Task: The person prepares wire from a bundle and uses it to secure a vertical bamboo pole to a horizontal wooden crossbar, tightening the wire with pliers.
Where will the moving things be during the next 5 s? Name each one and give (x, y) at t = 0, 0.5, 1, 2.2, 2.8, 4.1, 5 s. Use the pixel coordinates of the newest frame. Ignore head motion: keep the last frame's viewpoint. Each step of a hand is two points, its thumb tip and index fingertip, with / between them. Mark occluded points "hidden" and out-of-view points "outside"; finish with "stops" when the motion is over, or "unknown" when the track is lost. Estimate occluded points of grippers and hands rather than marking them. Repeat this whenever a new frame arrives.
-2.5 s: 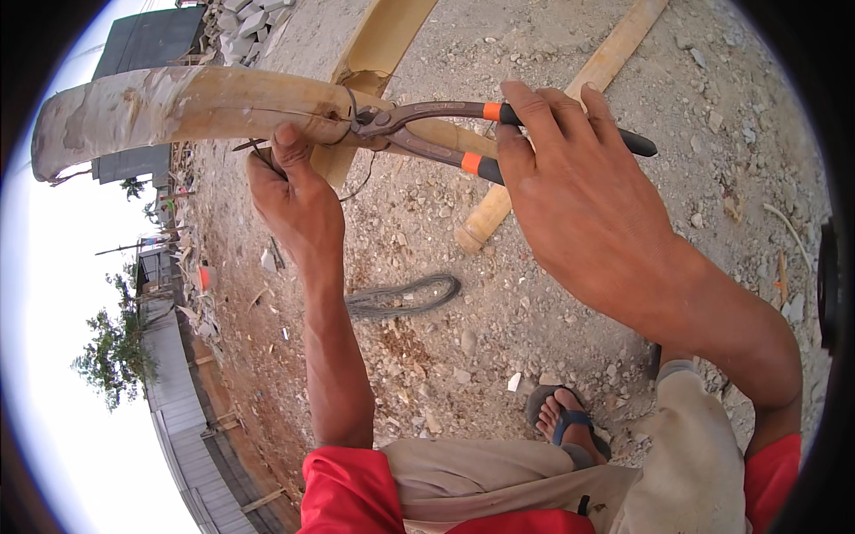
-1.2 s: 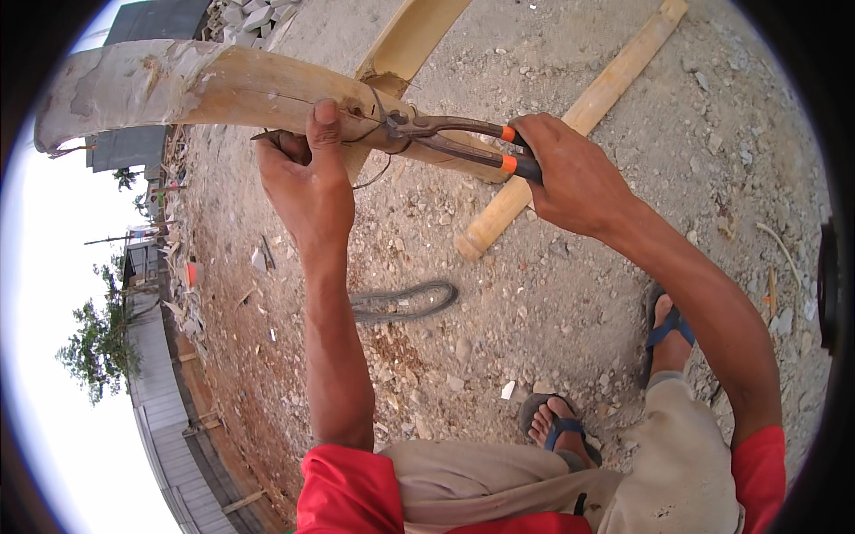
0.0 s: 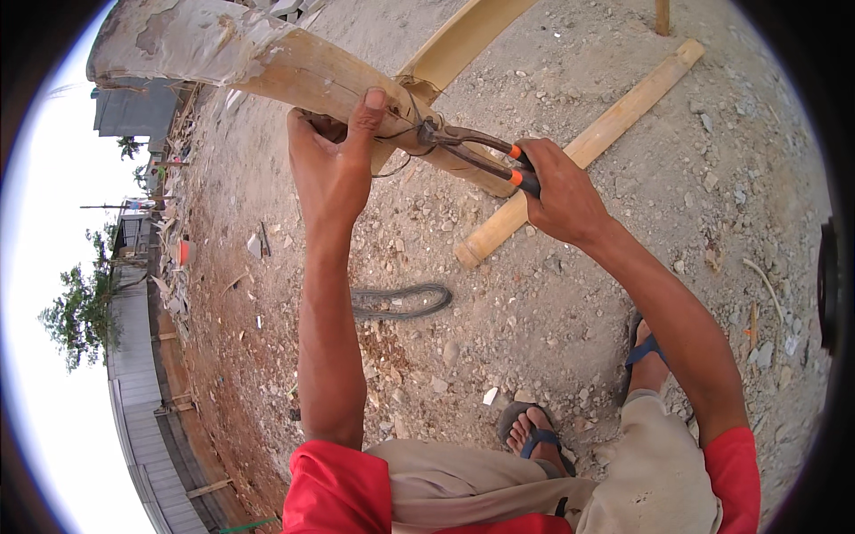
pliers with orange and black handles: (502, 159) (505, 159) (499, 218) (507, 179) (503, 178) (527, 175) (520, 200)
left hand: (379, 92)/(340, 101) (385, 96)/(347, 88) (400, 104)/(355, 93) (414, 92)/(361, 101) (409, 92)/(365, 103) (405, 93)/(359, 107) (403, 97)/(361, 109)
right hand: (530, 183)/(520, 151) (529, 186)/(519, 151) (524, 224)/(493, 247) (503, 233)/(501, 208) (495, 216)/(493, 194) (557, 242)/(567, 162) (531, 241)/(536, 209)

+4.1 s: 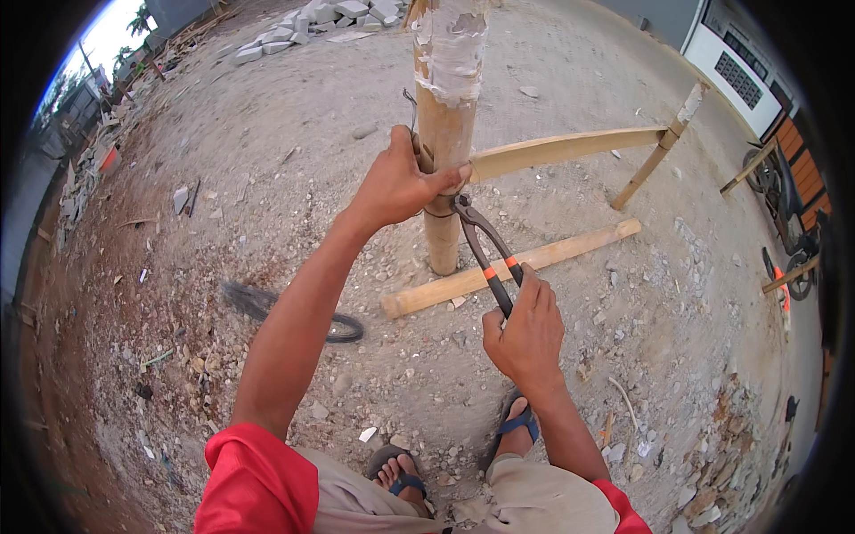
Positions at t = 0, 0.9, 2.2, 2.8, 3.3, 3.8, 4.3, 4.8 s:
pliers with orange and black handles: (498, 264) (465, 280) (497, 260) (502, 259) (503, 260) (503, 267) (490, 271) (540, 303)
short piece of tie wire: (414, 119) hidden hidden hidden (411, 120) (414, 122) (399, 118) (383, 115)
left hand: (468, 174)/(416, 155) (465, 175)/(419, 158) (463, 174)/(417, 157) (459, 174)/(412, 159) (466, 174)/(417, 160) (467, 174)/(419, 159) (464, 169)/(418, 150) (403, 125)/(403, 136)
right hand: (498, 314)/(528, 267) (462, 312)/(474, 291) (506, 297)/(500, 254) (508, 295)/(504, 247) (520, 292)/(515, 269) (510, 308)/(503, 281) (497, 317)/(462, 261) (536, 340)/(523, 310)

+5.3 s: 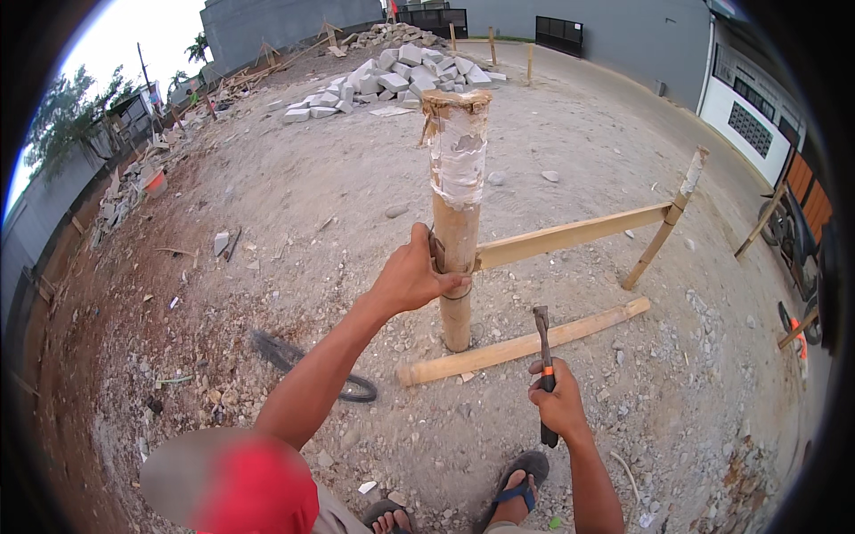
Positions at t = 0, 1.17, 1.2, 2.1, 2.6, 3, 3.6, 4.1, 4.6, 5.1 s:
pliers with orange and black handles: (548, 371) (481, 345) (477, 345) (515, 325) (545, 343) (599, 402) (700, 512) hidden hidden hidden
looped bundle of wire: (307, 367) (307, 367) (307, 367) (307, 367) (307, 367) (307, 367) (329, 377) (289, 408) hidden hidden
split bamboo slat: (530, 344) (530, 344) (530, 344) (530, 344) (530, 344) (530, 344) (707, 519) hidden hidden (690, 427)
short piece of tie wire: hidden hidden hidden (285, 392) (313, 337) hidden hidden hidden hidden hidden
left hand: (465, 281)/(429, 246) (481, 268)/(438, 249) (481, 267)/(438, 249) (290, 399)/(320, 417) (313, 338)/(333, 350) (273, 379)/(293, 387) (384, 416)/(373, 403) (299, 456)/(294, 446) unknown
right hand: (536, 394)/(537, 371) (464, 349)/(470, 343) (463, 348)/(468, 341) (541, 340)/(507, 320) (552, 360)/(536, 349) (608, 424)/(595, 401) unknown

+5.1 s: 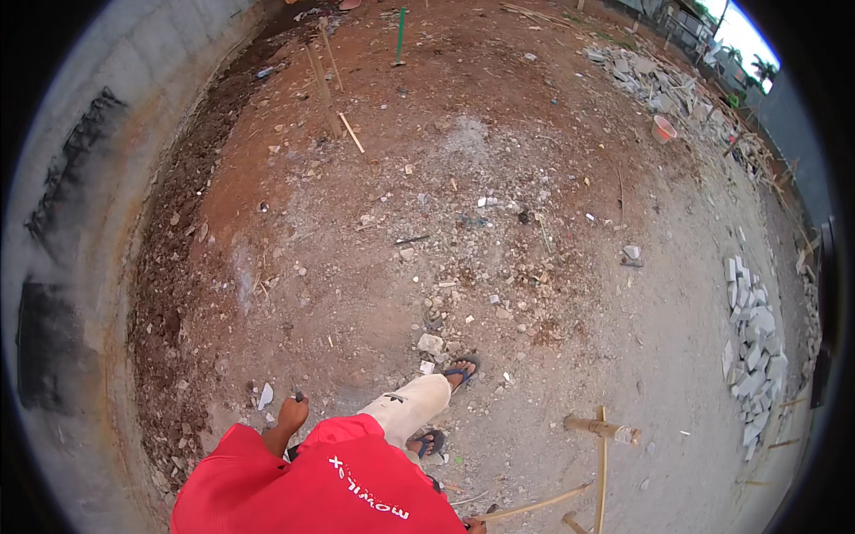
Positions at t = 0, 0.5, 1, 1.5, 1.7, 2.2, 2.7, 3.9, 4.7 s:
pliers with orange and black handles: hidden hidden hidden hidden (297, 189) (288, 171) hidden (224, 101) (217, 111)
looped bundle of wire: (298, 398) (257, 394) (209, 374) (190, 310) (186, 289) (183, 226) (212, 120) (243, 59) (249, 57)
split bamboo slat: (514, 511) (409, 466) (298, 311) (271, 203) (262, 153) (257, 131) (254, 100) (252, 53) (237, 77)
left hand: (306, 396)/(299, 405) (257, 389)/(259, 401) (205, 360)/(211, 376) (181, 308)/(187, 315) (180, 284)/(186, 294) (187, 224)/(187, 231) (215, 117)/(209, 127) (234, 60)/(233, 62) (239, 55)/(239, 55)
right hand: (470, 511)/(475, 510) (420, 452)/(426, 448) (338, 376)/(342, 376) (300, 257)/(311, 262) (282, 189)/(294, 194) (273, 177)/(286, 180) (261, 152)/(262, 162) (227, 95)/(228, 105) (222, 104)/(223, 116)

